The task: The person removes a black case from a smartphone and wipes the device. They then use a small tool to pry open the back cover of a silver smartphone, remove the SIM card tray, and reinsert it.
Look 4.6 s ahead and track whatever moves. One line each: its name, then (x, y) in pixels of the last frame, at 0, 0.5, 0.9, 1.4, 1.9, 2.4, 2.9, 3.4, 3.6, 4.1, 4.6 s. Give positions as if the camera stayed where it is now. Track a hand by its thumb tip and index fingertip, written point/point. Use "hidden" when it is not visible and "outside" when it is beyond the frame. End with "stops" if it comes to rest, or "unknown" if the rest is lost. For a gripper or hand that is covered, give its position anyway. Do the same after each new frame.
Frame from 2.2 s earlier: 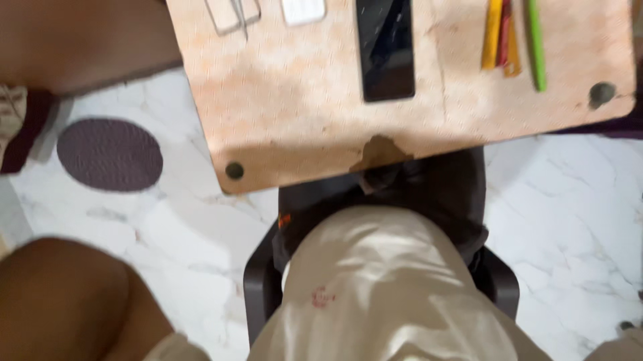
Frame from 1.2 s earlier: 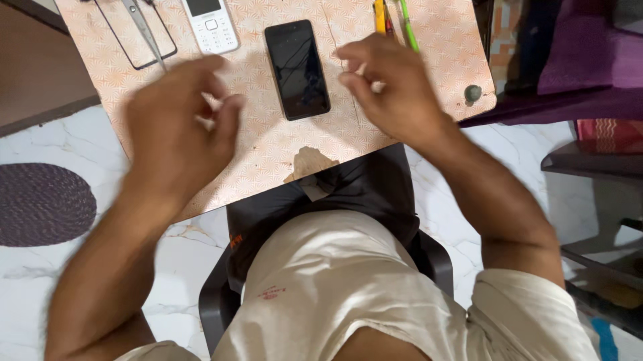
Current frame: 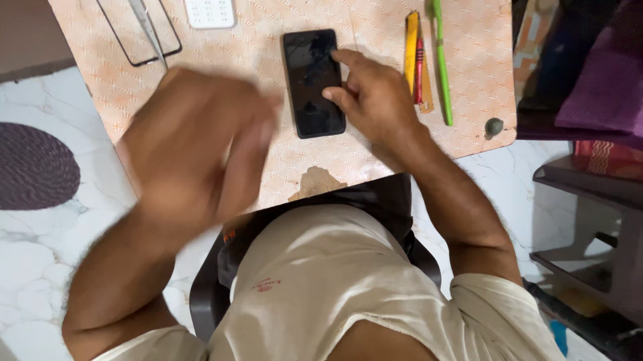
silver smartphone: (313, 83) (313, 83) (313, 83) (313, 83) (315, 79) (330, 99) (334, 95) (289, 82) (288, 81) (319, 74) (299, 96)
black phone case: (313, 84) (313, 84) (313, 84) (313, 84) (314, 80) (330, 99) (334, 95) (289, 82) (288, 81) (319, 74) (299, 96)
left hand: (267, 122)/(273, 106) (215, 297)/(215, 277) (210, 313)/(207, 288) (294, 316)/(292, 273) (279, 84)/(270, 57) (307, 78)/(309, 50) (302, 71)/(301, 58) (252, 46)/(315, 48) (233, 33)/(313, 57) (275, 51)/(336, 29) (257, 31)/(316, 30)
right hand: (340, 93)/(354, 66) (533, 201)/(552, 199) (571, 257)/(593, 246) (473, 177)/(516, 125) (295, 130)/(333, 71) (356, 125)/(323, 82) (373, 86)/(311, 91) (318, 95)/(302, 106) (312, 105)/(333, 62) (230, 114)/(244, 26) unknown

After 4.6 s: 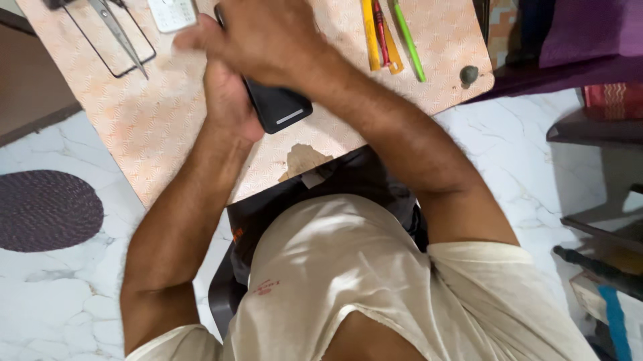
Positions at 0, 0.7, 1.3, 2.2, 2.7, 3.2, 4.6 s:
silver smartphone: (265, 75) (221, 32) (227, 37) (221, 52) (49, 55) (106, 56) hidden
black phone case: (265, 75) (221, 32) (227, 37) (221, 53) (51, 58) (108, 58) hidden
dark gray patterned cloth: (64, 3) (64, 3) (64, 3) (64, 3) (96, 4) (126, 6) (157, 44)
left hand: (208, 18)/(272, 4) (149, 7)/outside (165, 17)/outside (142, 11)/outside outside (38, 42)/outside (61, 25)/outside

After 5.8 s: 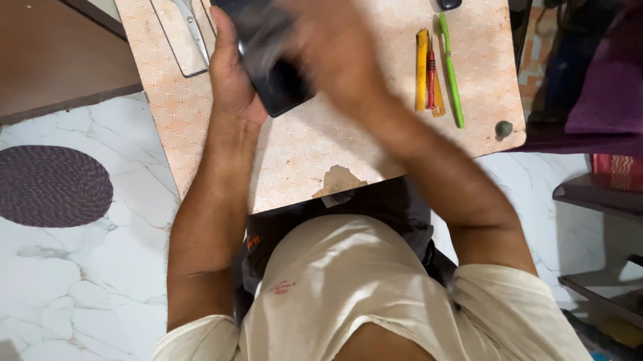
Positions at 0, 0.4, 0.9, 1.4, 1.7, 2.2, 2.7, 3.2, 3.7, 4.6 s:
silver smartphone: (263, 52) (254, 48) (221, 29) (177, 36) (282, 52) (338, 79) (337, 81) (335, 86) (336, 93) (337, 99)
black phone case: (263, 54) (254, 52) (221, 29) (177, 36) (282, 54) (338, 79) (337, 81) (335, 86) (333, 101) (334, 111)
dark gray patterned cloth: hidden (246, 20) (221, 89) outside hidden hidden hidden hidden hidden hidden
left hand: (209, 19)/(280, 6) (202, 15)/outside (169, 25)/outside (104, 13)/outside (257, 21)/(251, 25) (322, 80)/(309, 40) (321, 76)/(302, 46) (321, 77)/(304, 43) (317, 86)/(294, 76) (312, 95)/(296, 90)

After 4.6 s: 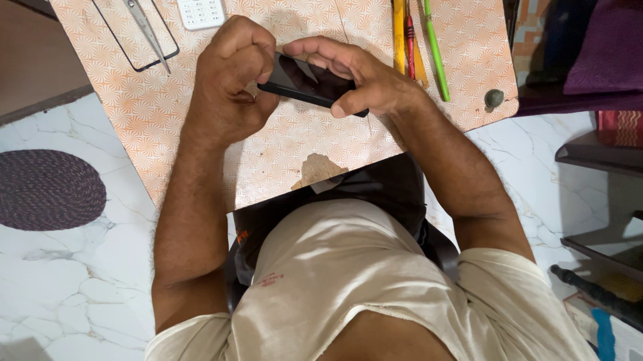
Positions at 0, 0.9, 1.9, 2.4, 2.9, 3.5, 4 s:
silver smartphone: (312, 83) (308, 78) (306, 67) (306, 62) (301, 61) (285, 55) (294, 50)
black phone case: (310, 96) (307, 91) (303, 81) (299, 83) (290, 83) (275, 62) (291, 56)
left hand: (285, 81)/(263, 79) (283, 70)/(261, 68) (279, 65)/(260, 62) (281, 67)/(260, 61) (273, 67)/outside (289, 71)/(261, 13) (317, 94)/(275, 4)
right hand: (337, 116)/(286, 50) (333, 113)/(284, 47) (323, 93)/(284, 44) (314, 101)/(292, 27) (310, 98)/(293, 27) (296, 84)/(293, 40) (310, 70)/(305, 32)

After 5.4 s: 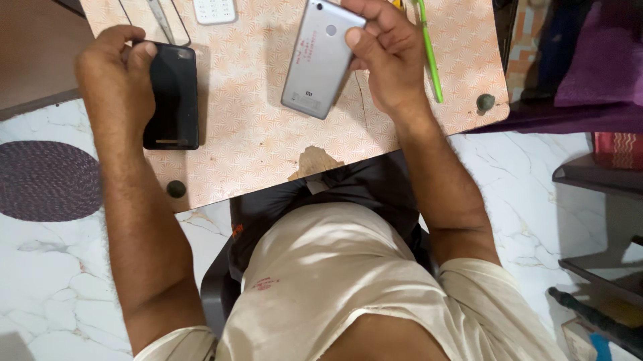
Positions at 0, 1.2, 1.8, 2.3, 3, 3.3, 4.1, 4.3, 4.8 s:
black phone case: (171, 96) (163, 94) (163, 94) (163, 94) (163, 94) (173, 93) (147, 37) (141, 48) (141, 48)
left hand: (149, 49)/(144, 34) (306, 102)/(315, 78) (300, 89)/(302, 71) (306, 92)/(307, 78) (240, 98)/(204, 64) (208, 132)/(158, 105) (157, 83)/(130, 56) (178, 72)/(159, 45) (295, 56)/(295, 31)
right hand: (356, 31)/(348, 6) (358, 32)/(343, 18) (334, 106)/(329, 72) (338, 107)/(333, 79) (343, 107)/(339, 81) (341, 108)/(338, 83) (341, 101)/(337, 77) stops

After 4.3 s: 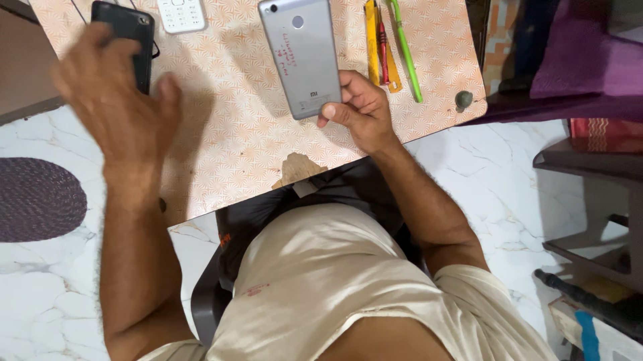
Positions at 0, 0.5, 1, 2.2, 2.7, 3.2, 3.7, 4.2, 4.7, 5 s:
silver smartphone: (302, 57) (300, 59) (307, 52) (276, 65) (276, 66) (275, 69) (273, 70) stops
left hand: (159, 83)/(138, 56) (282, 65)/(281, 39) (281, 69)/(273, 18) (221, 45)/(297, 39) (225, 46)/(298, 43) (223, 48)/(295, 41) (215, 48)/(292, 35) (215, 47)/(288, 37) (218, 53)/(287, 42) (217, 54)/(287, 40)
right hand: (328, 107)/(322, 83) (326, 108)/(319, 83) (317, 104)/(322, 72) (300, 121)/(299, 109) (299, 123)/(305, 112) (298, 124)/(312, 118) stops

